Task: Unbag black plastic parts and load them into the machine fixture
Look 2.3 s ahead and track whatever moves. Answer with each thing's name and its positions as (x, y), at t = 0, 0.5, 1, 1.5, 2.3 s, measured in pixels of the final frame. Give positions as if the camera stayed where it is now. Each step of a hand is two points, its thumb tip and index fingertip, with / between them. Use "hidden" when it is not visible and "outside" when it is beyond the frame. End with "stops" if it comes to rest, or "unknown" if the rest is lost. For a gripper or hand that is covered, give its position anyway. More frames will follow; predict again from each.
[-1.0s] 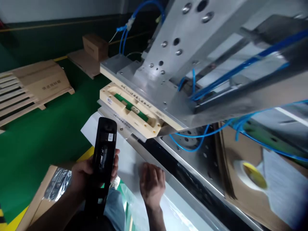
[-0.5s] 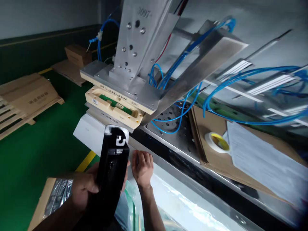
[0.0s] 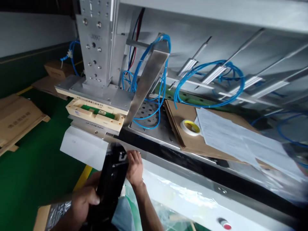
long black plastic part: (110, 186) (82, 141) (98, 111) stops
left hand: (97, 198)/(111, 172) (82, 145)/(92, 130) (95, 112)/(95, 113) (94, 114)/(91, 111) (86, 114)/(79, 99)
right hand: (126, 154)/(122, 153) (121, 153)/(118, 152) (119, 154)/(118, 151) (119, 153)/(119, 151) (110, 131)/(113, 117)

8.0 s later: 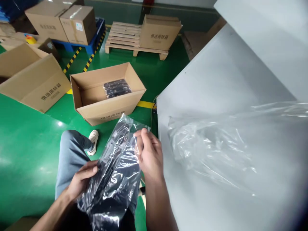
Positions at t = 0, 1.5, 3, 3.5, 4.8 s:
black plastic part in clear bag: (107, 168) (95, 147) hidden (112, 164) (95, 136)
left hand: (97, 164)/(103, 163) (91, 132)/(102, 139) unknown
right hand: (144, 124)/(135, 136) (129, 148)/(129, 150) (127, 131)/(119, 126) (129, 129)/(124, 128) (110, 156)/(111, 146)

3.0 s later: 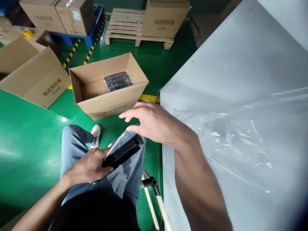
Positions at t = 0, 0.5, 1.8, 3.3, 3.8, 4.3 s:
black plastic part in clear bag: hidden (114, 158) (96, 130) (97, 135) (101, 152) (98, 148)
right hand: (128, 125)/(120, 120) (130, 122)/(126, 122) (111, 150)/(111, 140) (129, 137)/(131, 133) (140, 131)/(140, 126) (120, 107)/(123, 111)

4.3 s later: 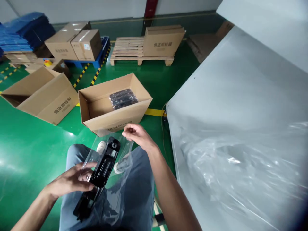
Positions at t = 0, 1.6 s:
black plastic part in clear bag: (98, 176) (103, 111)
left hand: (89, 186)/(95, 166) (96, 108)/(94, 108)

